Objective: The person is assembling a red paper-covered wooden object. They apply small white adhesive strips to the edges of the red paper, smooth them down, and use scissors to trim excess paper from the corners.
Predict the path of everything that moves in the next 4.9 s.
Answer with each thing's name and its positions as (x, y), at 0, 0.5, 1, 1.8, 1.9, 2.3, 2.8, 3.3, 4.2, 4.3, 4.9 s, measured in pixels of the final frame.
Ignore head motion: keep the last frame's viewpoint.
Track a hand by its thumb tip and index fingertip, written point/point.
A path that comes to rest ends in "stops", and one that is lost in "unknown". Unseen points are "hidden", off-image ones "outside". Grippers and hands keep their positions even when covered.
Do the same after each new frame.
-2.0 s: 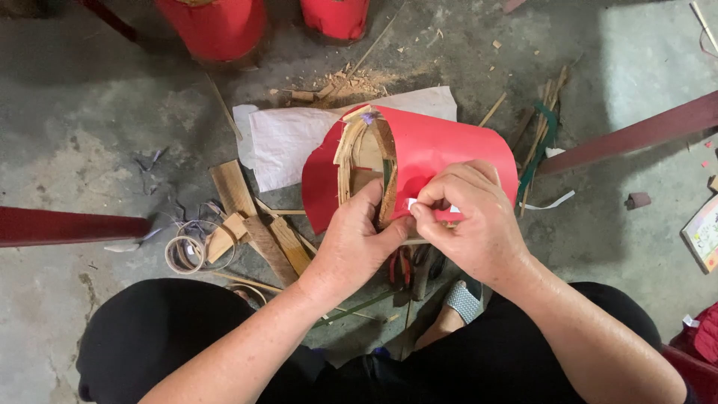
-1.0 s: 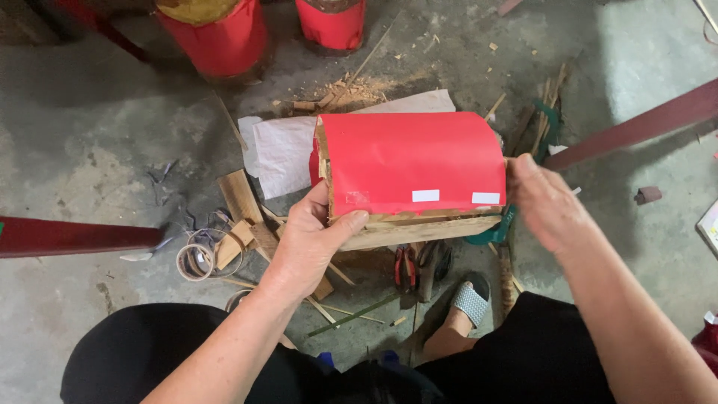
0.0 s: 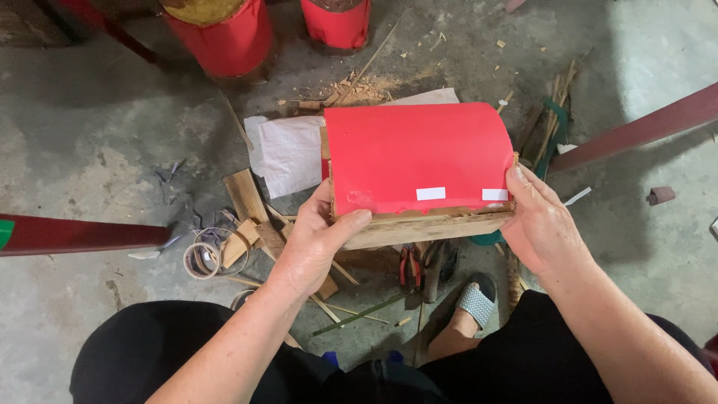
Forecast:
red paper-covered wooden cylinder: (417, 171) (416, 170) (415, 171) (403, 167) (403, 166) (404, 165) (404, 164) (405, 164) (400, 165) stops
left hand: (372, 213)/(363, 180) (379, 207)/(361, 177) (379, 215)/(360, 183) (386, 222)/(374, 196) (387, 224)/(373, 198) (390, 227)/(378, 198) (390, 227)/(378, 197) (390, 225)/(378, 194) (389, 222)/(377, 192) stops
right hand: (511, 169)/(485, 156) (510, 171)/(483, 156) (516, 164)/(478, 161) (434, 201)/(433, 200) (432, 201)/(434, 198) (438, 199)/(434, 198) (437, 197)/(435, 194) (442, 194)/(439, 191) (433, 197)/(437, 187) (434, 196)/(435, 189) (453, 196)/(431, 202)

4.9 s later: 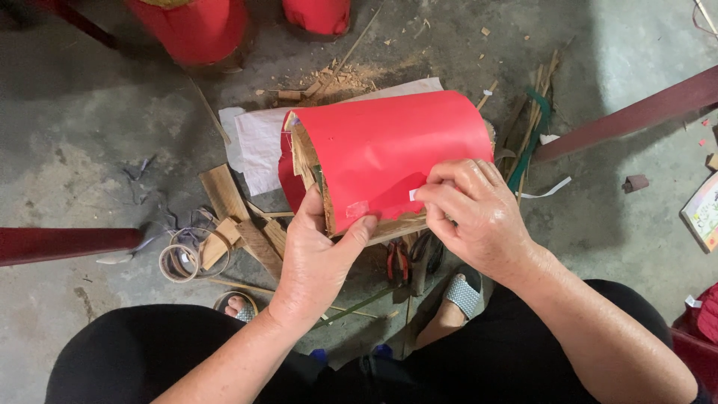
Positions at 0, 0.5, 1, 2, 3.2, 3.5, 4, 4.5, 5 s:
red paper-covered wooden cylinder: (390, 164) (391, 168) (390, 168) (387, 168) (389, 158) (384, 148) (379, 145) stops
left hand: (374, 218)/(361, 188) (375, 219)/(364, 189) (381, 218)/(360, 185) (379, 217)/(359, 184) (377, 215)/(353, 182) (369, 214)/(346, 179) (371, 215)/(347, 181) stops
right hand: (444, 191)/(422, 197) (445, 194)/(418, 198) (434, 193)/(418, 201) (436, 193)/(417, 201) (453, 179)/(438, 174) (450, 185)/(434, 176) (446, 190)/(428, 175) (442, 194)/(421, 184) (438, 194)/(417, 190)

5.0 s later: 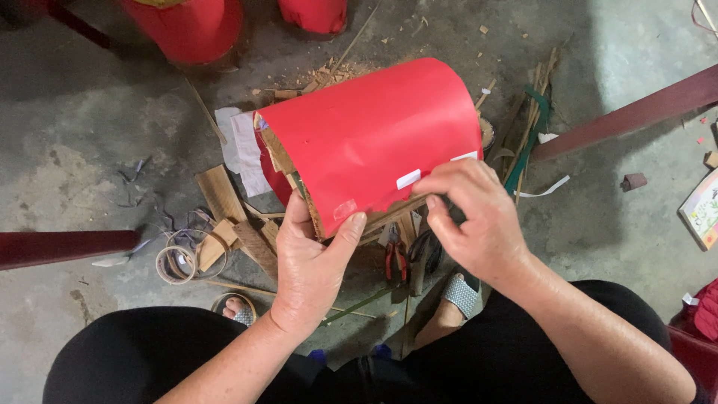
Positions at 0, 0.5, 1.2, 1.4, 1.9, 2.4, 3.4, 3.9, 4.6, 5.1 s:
red paper-covered wooden cylinder: (371, 146) (378, 148) (379, 152) (380, 153) (379, 153) (376, 154) (378, 157) (387, 160) (375, 156) (378, 153)
left hand: (363, 216)/(339, 186) (380, 228)/(358, 200) (381, 230)/(361, 201) (382, 231)/(362, 202) (379, 228)/(360, 200) (381, 227)/(362, 195) (382, 225)/(363, 191) (377, 222)/(357, 193) (384, 231)/(364, 202) (385, 226)/(366, 193)
right hand: (434, 194)/(414, 190) (417, 195)/(430, 192) (420, 193)/(436, 191) (433, 183)/(446, 187) (422, 193)/(440, 186) (420, 195)/(435, 191) (421, 193)/(435, 188) (422, 197)/(420, 195) (418, 196)/(421, 200) (425, 191)/(432, 187)

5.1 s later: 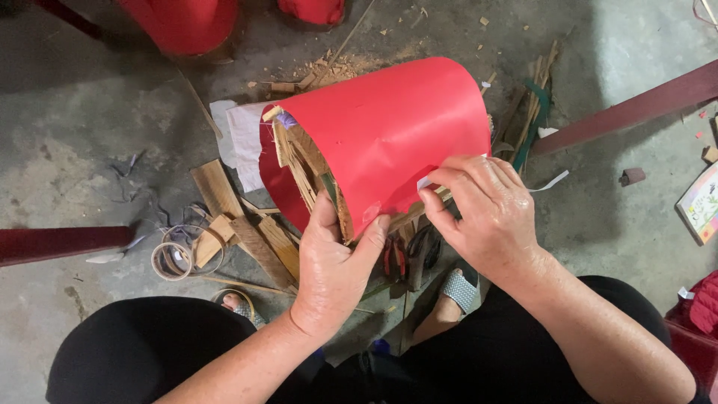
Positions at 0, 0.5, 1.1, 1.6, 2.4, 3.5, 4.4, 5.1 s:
red paper-covered wooden cylinder: (378, 146) (379, 146) (388, 153) (373, 148) (386, 148) (384, 149) (387, 151) (391, 165)
left hand: (385, 221)/(365, 187) (388, 222)/(367, 186) (382, 215)/(361, 187) (388, 223)/(366, 193) (383, 218)/(362, 189) (388, 218)/(368, 182) (384, 214)/(363, 183) (375, 210)/(353, 182)
right hand: (425, 185)/(432, 180) (423, 183)/(430, 181) (426, 184)/(426, 188) (420, 181)/(423, 190) (448, 171)/(445, 172) (429, 185)/(435, 183) (431, 177)/(432, 174) (425, 188)/(419, 190)

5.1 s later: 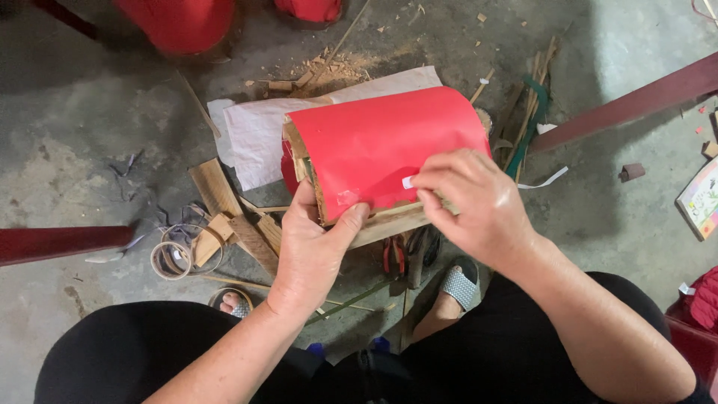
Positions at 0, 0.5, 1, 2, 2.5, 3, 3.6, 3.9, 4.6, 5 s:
red paper-covered wooden cylinder: (387, 163) (382, 160) (383, 162) (367, 158) (376, 158) (376, 165) (378, 179) stops
left hand: (371, 207)/(350, 180) (379, 210)/(358, 178) (379, 213)/(359, 183) (386, 226)/(365, 197) (370, 212)/(349, 180) (370, 215)/(350, 182) (361, 221)/(342, 188) stops
right hand: (421, 185)/(415, 188) (411, 186)/(413, 186) (418, 174)/(414, 187) (416, 187)/(422, 193) (426, 186)/(416, 189) (415, 192)/(405, 195) (414, 207)/(403, 206) stops

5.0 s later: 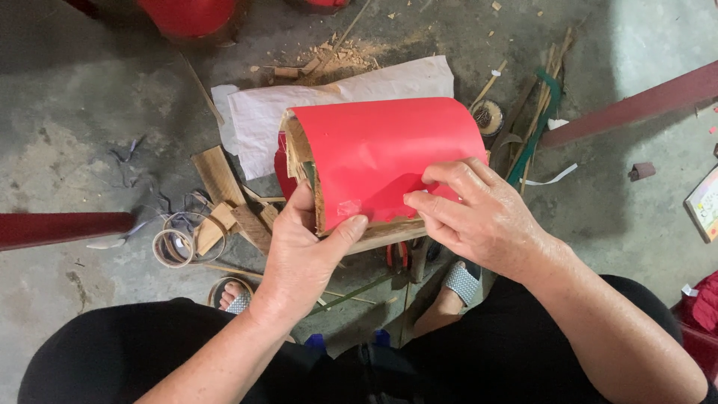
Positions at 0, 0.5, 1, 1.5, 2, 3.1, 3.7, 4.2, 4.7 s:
red paper-covered wooden cylinder: (385, 171) (382, 166) (403, 174) (388, 179) (370, 187) (355, 183) (336, 176) stops
left hand: (371, 219)/(352, 182) (360, 213)/(344, 179) (351, 214)/(341, 185) (338, 228)/(329, 207) (336, 238)/(326, 210) (341, 236)/(319, 206) (339, 246)/(321, 218) stops
right hand: (427, 200)/(413, 201) (426, 201)/(417, 206) (519, 122)/(496, 96) (423, 207)/(424, 188) (381, 219)/(394, 218) (379, 214)/(379, 214) (382, 202)/(383, 210) (388, 193)/(388, 208) (392, 196)/(387, 211)

